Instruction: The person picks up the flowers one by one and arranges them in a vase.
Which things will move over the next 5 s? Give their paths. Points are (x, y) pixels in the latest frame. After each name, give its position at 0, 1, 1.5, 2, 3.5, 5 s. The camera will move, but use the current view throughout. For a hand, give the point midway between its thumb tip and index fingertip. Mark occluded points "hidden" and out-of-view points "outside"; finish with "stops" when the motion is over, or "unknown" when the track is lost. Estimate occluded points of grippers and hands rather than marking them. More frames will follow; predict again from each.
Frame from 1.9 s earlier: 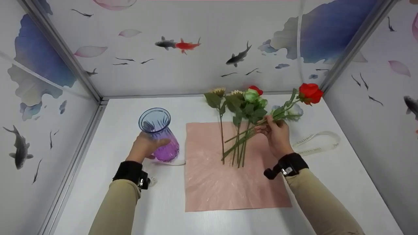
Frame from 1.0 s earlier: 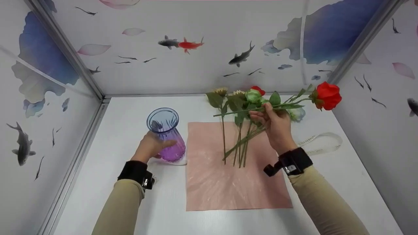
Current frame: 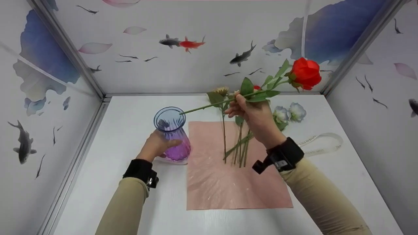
large red rose: (266, 89) (235, 99) (218, 100) (214, 96) (193, 90) (168, 98)
right hand: (238, 98) (204, 114) (194, 119) (191, 116) (185, 107) (217, 113)

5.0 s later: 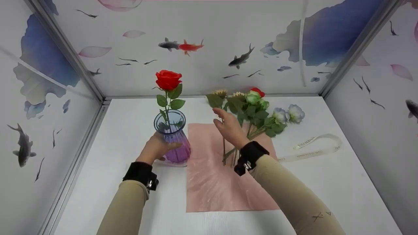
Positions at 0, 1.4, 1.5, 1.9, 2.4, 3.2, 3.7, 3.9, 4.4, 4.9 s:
pale blue-white rose: (276, 127) (276, 127) (276, 127) (276, 127) (276, 127) (281, 133) (285, 139) (286, 139) (286, 132) (286, 125)
right hand: (216, 115) (256, 134) (257, 135) (259, 139) (259, 141) (260, 142) (263, 144) (264, 143) (268, 136) (273, 132)

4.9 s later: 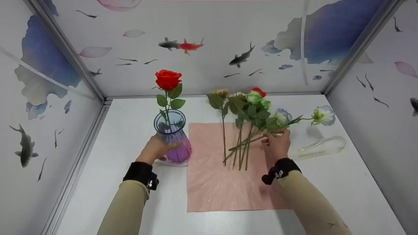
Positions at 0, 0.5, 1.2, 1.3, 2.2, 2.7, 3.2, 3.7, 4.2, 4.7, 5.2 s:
pale blue-white rose: (287, 124) (288, 119) (286, 109) (285, 107) (281, 98) (270, 87) (258, 74) (251, 68) (244, 67) (230, 70) (217, 75)
right hand: (274, 132) (272, 128) (273, 120) (273, 119) (270, 107) (258, 99) (247, 88) (240, 82) (231, 82) (218, 88) (207, 94)

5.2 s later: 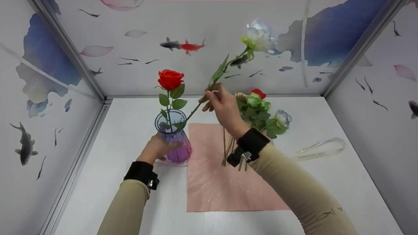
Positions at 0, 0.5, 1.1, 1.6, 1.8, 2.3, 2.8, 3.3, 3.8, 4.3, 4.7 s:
pale blue-white rose: (219, 75) (209, 78) (200, 86) (195, 95) (195, 98) (199, 95) (192, 98) (190, 92) stops
right hand: (209, 94) (201, 100) (194, 108) (188, 115) (188, 116) (197, 104) (196, 100) (194, 96) (201, 107) (227, 120) (242, 125)

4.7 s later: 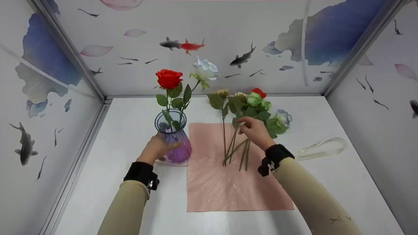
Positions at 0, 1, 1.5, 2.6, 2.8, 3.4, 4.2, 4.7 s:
right hand: (242, 125) (259, 133) (261, 137) (262, 141) (263, 141) (261, 140) (261, 145) (262, 146)

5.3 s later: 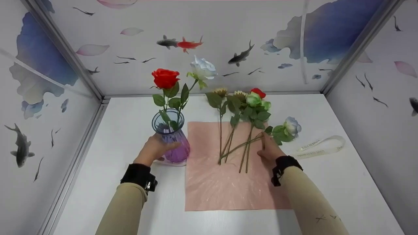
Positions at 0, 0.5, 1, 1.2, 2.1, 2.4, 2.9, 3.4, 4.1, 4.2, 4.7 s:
pale blue-white rose: (268, 133) (270, 139) (270, 139) (272, 140) (282, 126) (284, 122) (284, 113) (284, 107) (280, 98) (278, 97) (269, 89)
right hand: (263, 142) (262, 145) (261, 145) (264, 143) (274, 127) (276, 124) (280, 116) (282, 112) (279, 104) (277, 102) (268, 98)

